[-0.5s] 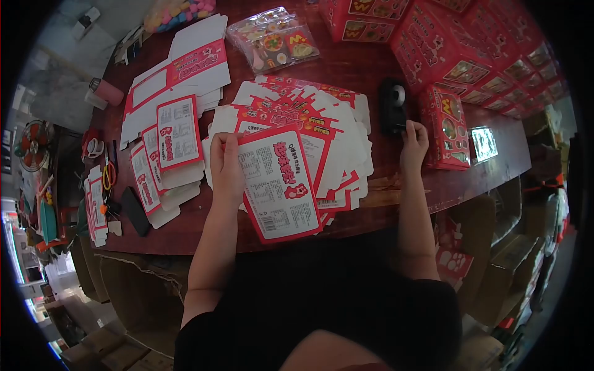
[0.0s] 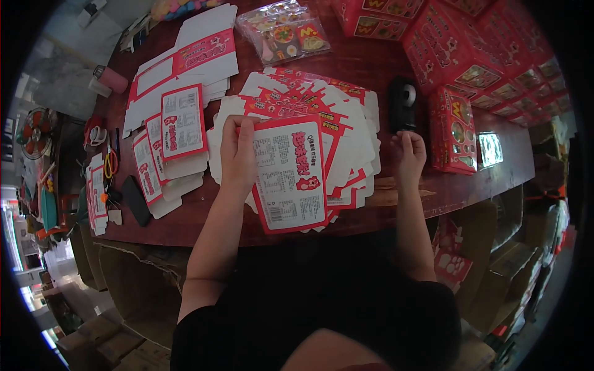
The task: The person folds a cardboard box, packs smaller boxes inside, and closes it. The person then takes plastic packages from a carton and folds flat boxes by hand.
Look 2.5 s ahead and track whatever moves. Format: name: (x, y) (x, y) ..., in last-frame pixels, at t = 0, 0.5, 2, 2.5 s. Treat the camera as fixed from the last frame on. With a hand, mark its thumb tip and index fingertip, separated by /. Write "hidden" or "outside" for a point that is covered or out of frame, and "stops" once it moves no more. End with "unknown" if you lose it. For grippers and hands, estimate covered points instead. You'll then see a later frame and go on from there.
red and white printed box: (288, 174) (288, 194) (277, 107) (295, 115)
left hand: (247, 118)/(255, 125) (309, 137)/(301, 138) (215, 124)/(216, 113) (226, 125)/(226, 113)
right hand: (401, 137)/(401, 135) (328, 162)/(313, 109) (410, 133)/(408, 130) (356, 134)/(374, 94)

